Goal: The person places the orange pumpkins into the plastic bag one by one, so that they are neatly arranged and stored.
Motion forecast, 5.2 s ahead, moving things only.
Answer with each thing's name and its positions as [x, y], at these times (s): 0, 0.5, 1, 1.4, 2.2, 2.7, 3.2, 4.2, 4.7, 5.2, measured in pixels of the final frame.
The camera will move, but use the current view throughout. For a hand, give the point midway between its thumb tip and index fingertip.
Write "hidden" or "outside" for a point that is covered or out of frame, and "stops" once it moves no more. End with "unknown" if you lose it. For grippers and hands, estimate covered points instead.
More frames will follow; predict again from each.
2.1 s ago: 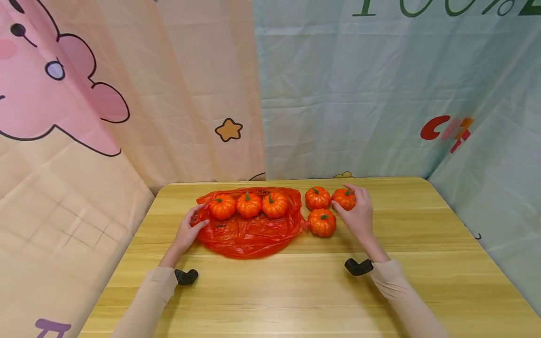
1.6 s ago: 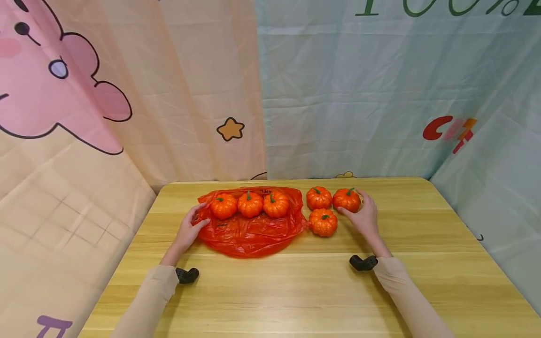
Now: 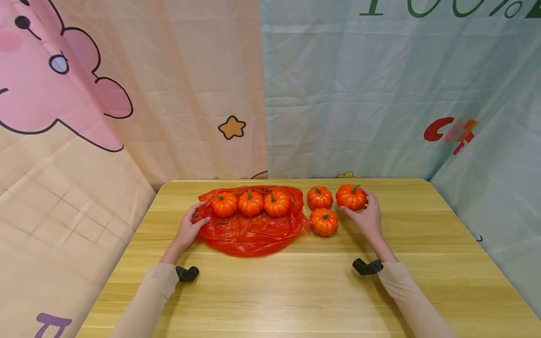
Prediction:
small orange pumpkin: [351, 198] [349, 197] [334, 201] [318, 201] [281, 209] [261, 212] [248, 215] [233, 221] [232, 226] [232, 228]
right hand: [351, 198] [349, 198] [334, 200] [317, 202] [279, 210] [259, 213] [246, 216] [231, 222] [230, 227] [233, 227]

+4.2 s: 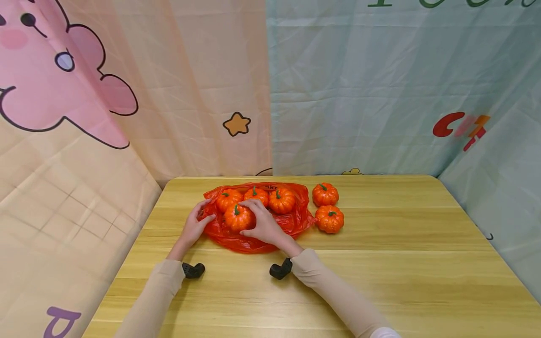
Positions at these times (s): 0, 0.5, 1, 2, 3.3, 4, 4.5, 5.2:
right hand: [236, 219] [235, 224] [238, 224] [238, 224] [248, 218] [275, 211] [300, 207] [326, 211]

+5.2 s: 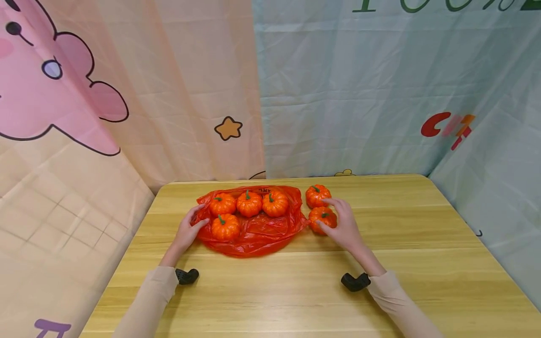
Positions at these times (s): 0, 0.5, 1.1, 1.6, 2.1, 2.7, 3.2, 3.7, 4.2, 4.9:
small orange pumpkin: [322, 221] [322, 221] [322, 220] [322, 220] [323, 225] [326, 216] [318, 212] [300, 210] [279, 212] [259, 217]
right hand: [319, 213] [326, 217] [323, 219] [323, 220] [325, 223] [327, 217] [318, 212] [301, 211] [279, 212] [256, 218]

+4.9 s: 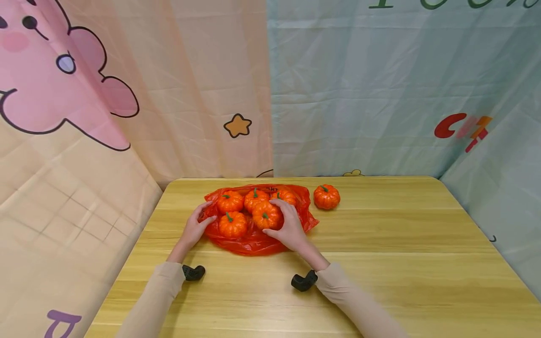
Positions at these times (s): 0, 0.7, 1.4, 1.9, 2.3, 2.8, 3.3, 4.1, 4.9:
small orange pumpkin: [267, 216] [261, 224] stops
right hand: [264, 217] [258, 225] [261, 225] [263, 224] [262, 224] [273, 220] [302, 216] [334, 214] [333, 202]

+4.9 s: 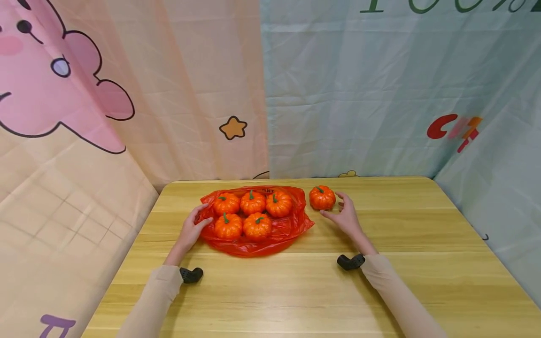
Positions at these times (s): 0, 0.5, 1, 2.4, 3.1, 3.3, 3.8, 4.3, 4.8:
small orange pumpkin: [322, 198] [322, 197] [322, 197] [322, 199] [322, 201] [318, 201] [300, 209] [287, 217] [286, 223]
right hand: [328, 202] [324, 197] [321, 196] [321, 199] [321, 201] [317, 201] [298, 210] [285, 217] [283, 223]

